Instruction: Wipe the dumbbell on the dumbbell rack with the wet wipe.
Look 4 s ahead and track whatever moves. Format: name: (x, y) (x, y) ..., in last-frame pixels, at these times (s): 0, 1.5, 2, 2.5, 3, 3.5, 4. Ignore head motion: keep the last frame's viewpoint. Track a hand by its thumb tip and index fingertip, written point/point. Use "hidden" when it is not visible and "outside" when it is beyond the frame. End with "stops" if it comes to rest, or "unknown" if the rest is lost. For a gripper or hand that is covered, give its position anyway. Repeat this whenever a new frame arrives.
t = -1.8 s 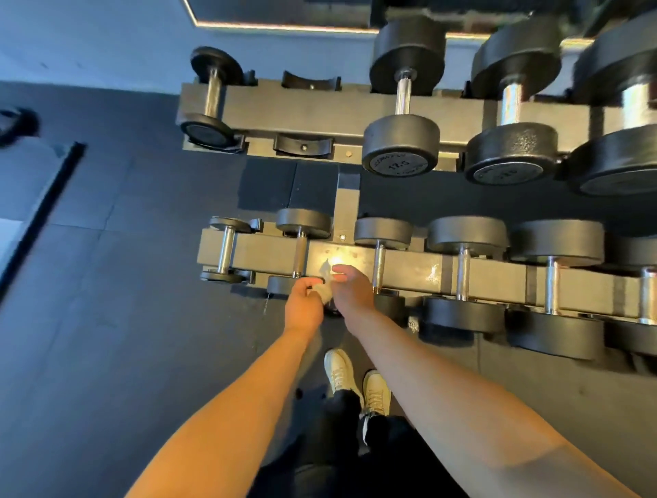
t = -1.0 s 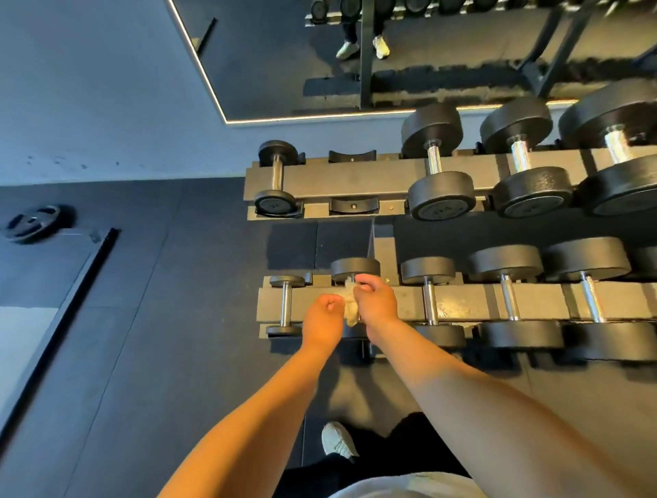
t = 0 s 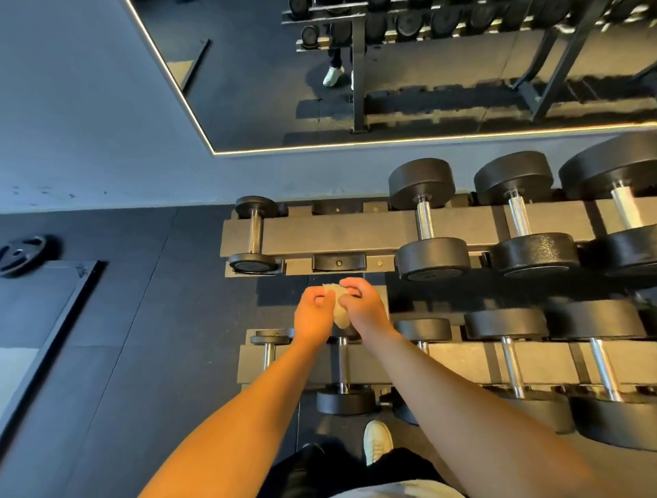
white wet wipe: (340, 305) (251, 227) (256, 218) (257, 220) (256, 237) hidden hidden
left hand: (328, 293)/(329, 292) (249, 221)/(253, 224) (250, 214)/(253, 217) (251, 214)/(252, 217) (251, 231)/(252, 240) (252, 232)/(253, 242) (252, 236)/(252, 238)
right hand: (345, 297)/(340, 282) (257, 225)/(261, 220) (256, 223)/(259, 220) (259, 230)/(258, 221) (263, 232)/(264, 219) (269, 233)/(265, 220) (270, 236)/(263, 224)

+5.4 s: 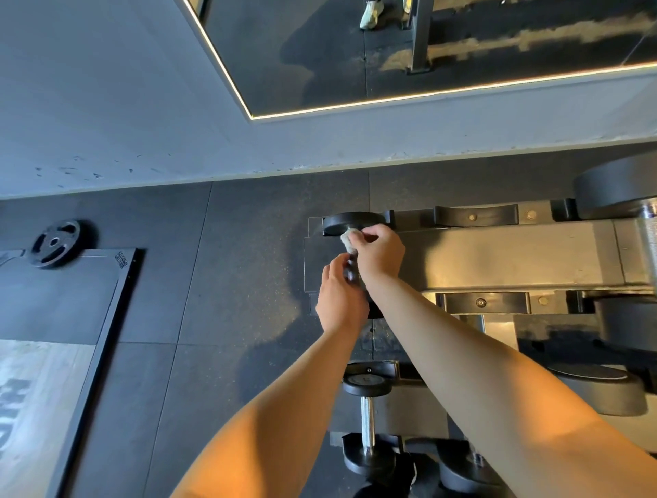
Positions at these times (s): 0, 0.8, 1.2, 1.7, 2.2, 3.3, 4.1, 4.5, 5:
white wet wipe: (349, 241) (356, 260) (358, 245) (349, 244) hidden (355, 260) (351, 253) (363, 269) (356, 253)
left hand: (354, 276)/(351, 255) (347, 273)/(345, 249) (335, 278)/(344, 251) (335, 276)/(341, 251) (336, 276)/(343, 253) (342, 276)/(347, 252) (341, 275)/(347, 252) (341, 272)/(348, 252) (338, 265)/(344, 252)
right hand: (356, 230)/(362, 231) (366, 256)/(362, 253) (369, 247)/(356, 239) (361, 240)/(351, 241) (372, 290)/(370, 294) (352, 270)/(347, 265) (362, 254)/(354, 244) (358, 279)/(353, 275) (352, 249)/(356, 250)

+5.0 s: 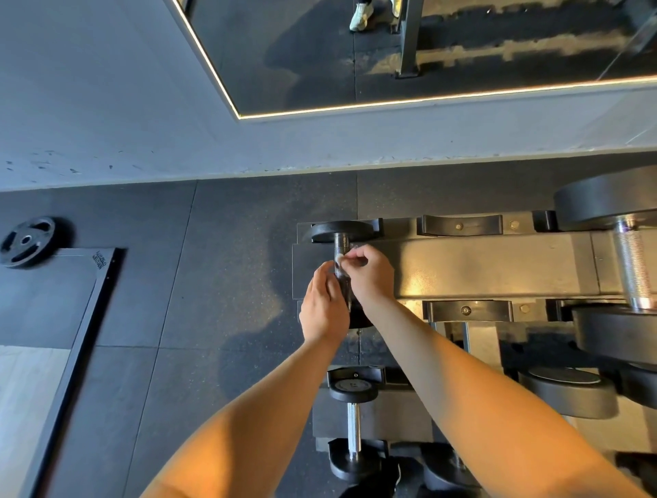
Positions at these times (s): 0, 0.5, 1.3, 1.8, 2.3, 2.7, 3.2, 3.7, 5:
white wet wipe: (345, 262) (345, 266) (345, 273) (343, 276) (348, 295) (336, 272) (348, 256) hidden hidden
left hand: (327, 274)/(333, 261) (325, 274)/(335, 264) (327, 274)/(337, 265) (325, 275)/(334, 278) (326, 273)/(335, 273) (334, 276)/(341, 261) (338, 249)/(339, 249) (334, 287)/(345, 299) (344, 303)/(363, 310)
right hand: (340, 257)/(345, 258) (350, 294)/(347, 298) (348, 269)/(350, 270) (345, 277)/(343, 279) (351, 292)/(348, 291) (354, 266)/(341, 258) (362, 267)/(351, 257) (362, 278)/(357, 256) (362, 285)/(356, 273)

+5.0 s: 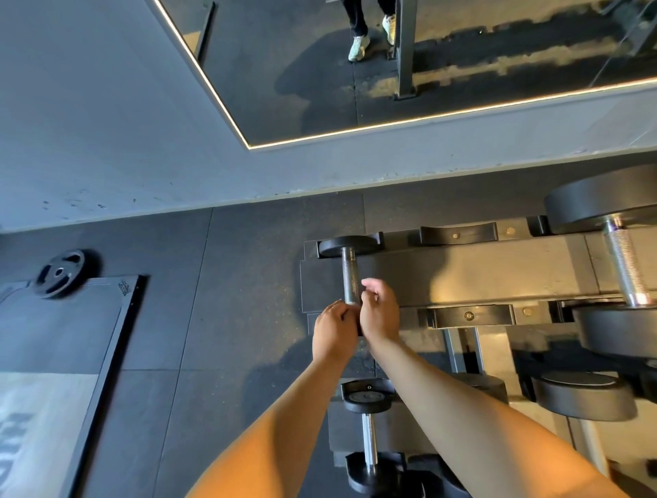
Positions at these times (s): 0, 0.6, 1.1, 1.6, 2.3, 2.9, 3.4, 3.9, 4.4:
white wet wipe: hidden (358, 277) (373, 277) (361, 264) (327, 291) (341, 310) (368, 302) (452, 393) (514, 482)
left hand: (349, 313)/(367, 318) (358, 297)/(366, 276) (370, 296)/(373, 278) (352, 288)/(340, 265) (337, 290)/(333, 269) (329, 315)/(321, 291) (368, 325)/(373, 304) (440, 391)/(440, 383) (512, 494)/(522, 478)
right hand: (366, 295)/(360, 285) (377, 283)/(364, 278) (371, 275)/(371, 270) (363, 263)/(356, 262) (358, 294)/(355, 292) (366, 310)/(362, 320) (385, 316)/(370, 313) (468, 386)/(464, 378) (528, 478)/(514, 476)

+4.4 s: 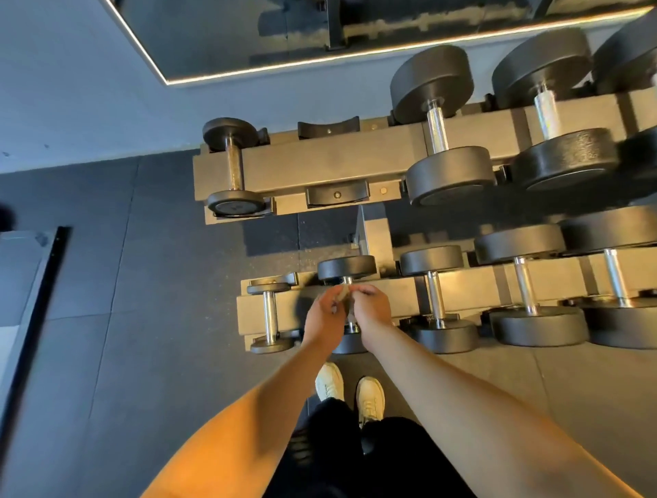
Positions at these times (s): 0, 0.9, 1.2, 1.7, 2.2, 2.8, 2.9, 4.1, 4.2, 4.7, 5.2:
white wet wipe: (346, 294) (351, 288) (353, 305) (352, 297) (354, 300) (356, 305) (360, 300) (344, 310) (346, 312) (359, 323) (353, 316)
left hand: (343, 300)/(352, 290) (349, 282)/(347, 284) (348, 308)/(347, 309) (348, 286)/(342, 290) (343, 323)/(347, 326) (358, 308)/(360, 297) (358, 309)/(354, 295) (341, 313)/(349, 309) (343, 316)/(352, 319) (339, 317)/(346, 321) (339, 313)/(344, 308)
right hand: (357, 291)/(347, 290) (359, 304)/(356, 303) (363, 306)/(358, 302) (365, 305)/(361, 304) (366, 307)/(362, 301) (365, 298)/(359, 294) (370, 296)/(364, 289) (357, 314)/(357, 317) (358, 318)/(358, 320) (359, 322)/(357, 322) (350, 318)/(353, 315)

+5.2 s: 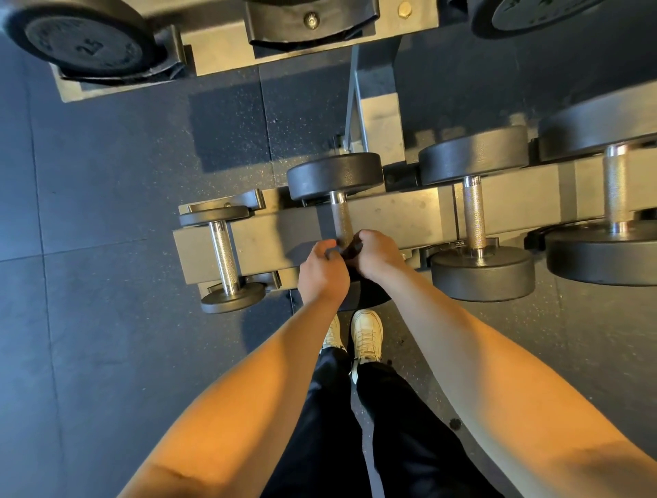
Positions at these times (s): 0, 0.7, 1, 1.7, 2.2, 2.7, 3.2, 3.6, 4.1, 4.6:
white wet wipe: (348, 249) (350, 232) (348, 201) (352, 212) (356, 249) (333, 236) (335, 229) (337, 223) (340, 215) (345, 234)
left hand: (327, 248)/(334, 239) (327, 249)/(335, 236) (326, 251)/(331, 233) (318, 254)/(329, 241) (323, 257)/(333, 246) (325, 240)/(332, 227) (340, 263)/(350, 267) (324, 265)/(337, 255) (337, 234)/(341, 213) (334, 248)/(335, 225)
right hand: (344, 253)/(348, 248) (348, 233)/(350, 234) (353, 200)/(353, 194) (359, 215)/(348, 211) (361, 256)/(365, 257) (363, 253)/(355, 239) (366, 253)/(354, 239) (345, 248)/(334, 240) (356, 209)/(350, 200) (356, 221)/(350, 236)

